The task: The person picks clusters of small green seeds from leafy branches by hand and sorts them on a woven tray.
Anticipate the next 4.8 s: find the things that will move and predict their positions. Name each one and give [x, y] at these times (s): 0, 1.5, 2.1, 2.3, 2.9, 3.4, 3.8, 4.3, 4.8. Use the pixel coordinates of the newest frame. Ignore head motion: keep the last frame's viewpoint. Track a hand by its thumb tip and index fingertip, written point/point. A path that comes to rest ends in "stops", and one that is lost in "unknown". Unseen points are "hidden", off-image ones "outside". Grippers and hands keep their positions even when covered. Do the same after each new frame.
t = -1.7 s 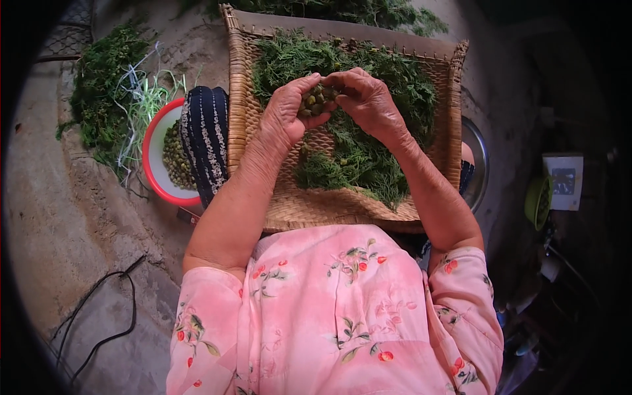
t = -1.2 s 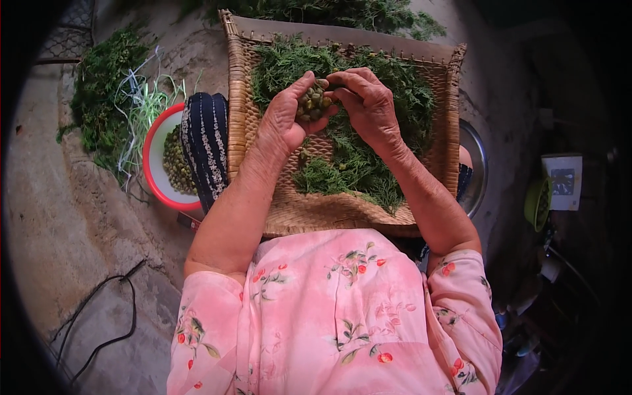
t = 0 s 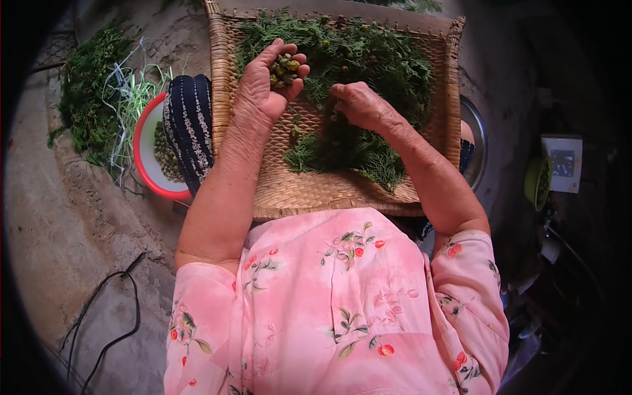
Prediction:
handful of small green seeds: [283, 70] [279, 69] [288, 73] [298, 83] [292, 73] [271, 64] [271, 64] [299, 84] [299, 80]
left hand: [278, 41]/[292, 47] [277, 39]/[285, 46] [286, 44]/[294, 52] [294, 50]/[305, 63] [281, 39]/[299, 48] [258, 35]/[274, 38] [260, 35]/[274, 38] [295, 46]/[307, 60] [286, 39]/[310, 54]
right hand: [339, 105]/[336, 99] [334, 140]/[332, 134] [349, 72]/[342, 69] [347, 51]/[334, 50] [340, 63]/[333, 48] [331, 101]/[330, 98] [331, 119]/[326, 111] [328, 66]/[329, 57] [331, 53]/[322, 44]

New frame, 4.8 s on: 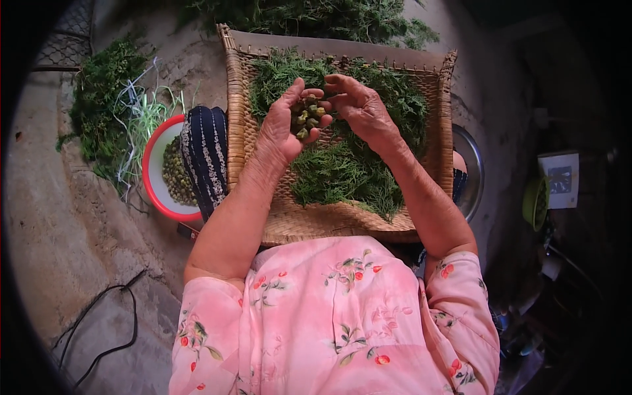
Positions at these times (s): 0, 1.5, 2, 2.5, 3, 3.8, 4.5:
handful of small green seeds: [307, 117] [265, 95] stops
left hand: [296, 78]/[317, 92] [251, 69]/[267, 71] stops
right hand: [337, 93]/[329, 84] [320, 117]/[309, 109] [316, 120]/[315, 112] [318, 132]/[317, 123] [328, 111]/[321, 108] [299, 120]/[301, 117] [304, 144]/[300, 137]

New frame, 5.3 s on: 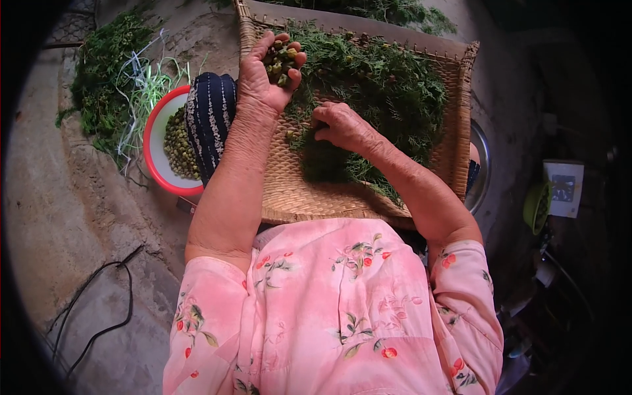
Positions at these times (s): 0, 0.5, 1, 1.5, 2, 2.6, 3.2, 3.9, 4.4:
handful of small green seeds: [280, 62] [277, 60] [277, 61] [279, 63] [285, 71] [332, 76] [334, 84] [350, 102] hidden
left hand: [269, 34]/[285, 37] [265, 32]/[281, 34] [263, 33]/[279, 35] [267, 34]/[282, 38] [275, 41]/[290, 45] [326, 39]/[342, 52] [329, 51]/[342, 59] [344, 71]/[347, 73] [373, 97]/[373, 91]
right hand: [319, 135]/[320, 124] [295, 130]/[291, 119] [298, 104]/[297, 97] [295, 100]/[290, 91] [364, 73]/[354, 68] [382, 72]/[387, 66] [383, 70]/[376, 67] [371, 82]/[354, 90] [380, 83]/[360, 90]

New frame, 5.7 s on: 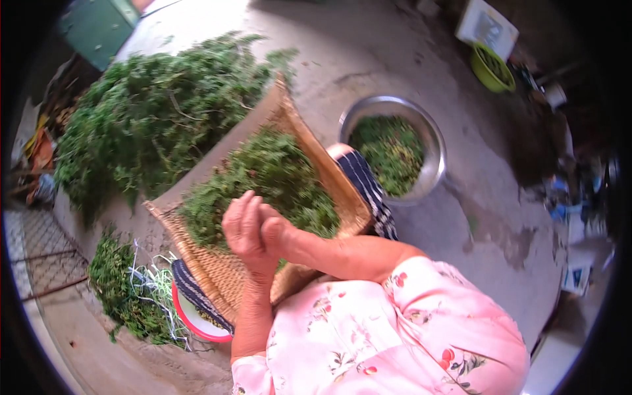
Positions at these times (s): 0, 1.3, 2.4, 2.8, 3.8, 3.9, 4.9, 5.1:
bunch of leafy green sprigs: [308, 219] [308, 219] [308, 219] [308, 219] [308, 219] [308, 219] [333, 222] [328, 225]
left hand: [276, 217]/[254, 199] [210, 212]/[198, 204] [172, 226]/[169, 220] [170, 227]/[168, 222] [177, 219]/[176, 213] [180, 219]/[178, 213] [184, 215]/[182, 209] [186, 215]/[185, 209]
right hand: [251, 211]/[242, 214] [406, 127]/[395, 133] [217, 206]/[205, 169] [206, 219]/[198, 201] [239, 205]/[225, 198] [249, 209]/[243, 209] [341, 225]/[336, 217] [328, 221]/[317, 210]

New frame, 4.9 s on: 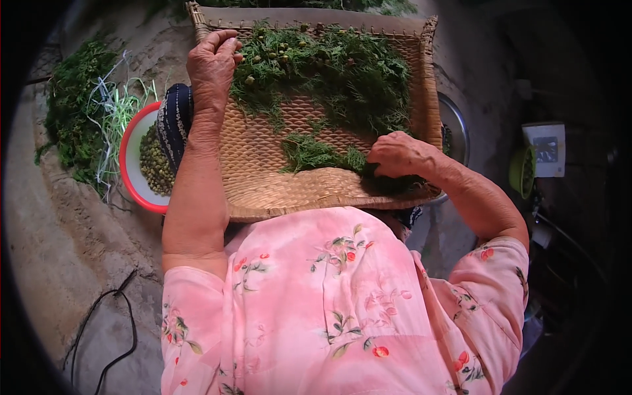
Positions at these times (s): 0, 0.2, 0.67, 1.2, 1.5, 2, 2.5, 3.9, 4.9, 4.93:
bunch of leafy green sprigs: [354, 161] [350, 159] [344, 148] [347, 149] [353, 155] [345, 154] [345, 154] [345, 154] [338, 157] [339, 159]
left hand: [233, 37]/[236, 30] [236, 39]/[238, 33] [239, 42]/[242, 35] [242, 43]/[245, 36] [245, 45]/[247, 37] [261, 51]/[265, 46] [298, 60]/[308, 73] [223, 31]/[228, 34] [238, 34]/[238, 34] [238, 35]/[238, 34]
right hand: [380, 173]/[379, 162] [375, 160]/[371, 142] [344, 176]/[344, 165] [363, 183]/[357, 170] [373, 153]/[366, 148] [372, 127]/[367, 117] [307, 86]/[311, 68] [295, 90]/[292, 76] [319, 140]/[310, 133] [325, 144]/[317, 138]

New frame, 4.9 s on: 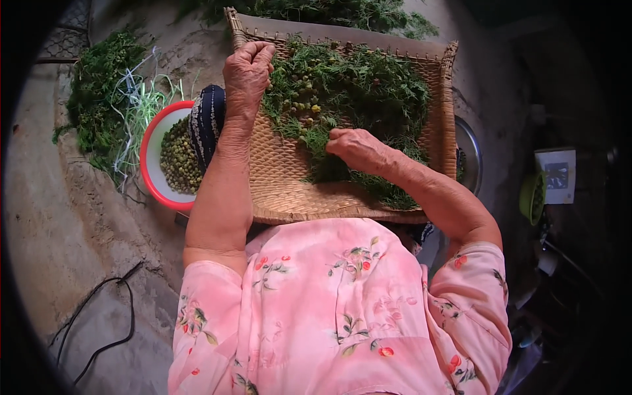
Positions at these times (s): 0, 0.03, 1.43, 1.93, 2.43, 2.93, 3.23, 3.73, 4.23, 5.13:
small handful of green seeds: hidden hidden hidden hidden hidden [296, 104] [279, 105] [278, 116] [263, 86] [275, 92]
left hand: [274, 46]/[274, 45] [274, 46]/[274, 45] [304, 96]/[302, 95] [304, 138]/[303, 127] [292, 128]/[292, 123] [289, 90]/[298, 87] [278, 83]/[283, 85] [276, 81]/[291, 93] [259, 56]/[270, 67] [272, 61]/[281, 69]
right hand: [340, 154]/[333, 147] [346, 158]/[339, 152] [331, 119]/[330, 110] [311, 133]/[309, 128] [308, 133]/[303, 121] [300, 132]/[297, 126] [303, 132]/[301, 128] [290, 116]/[281, 100] [336, 71]/[331, 64] [333, 109]/[328, 99]

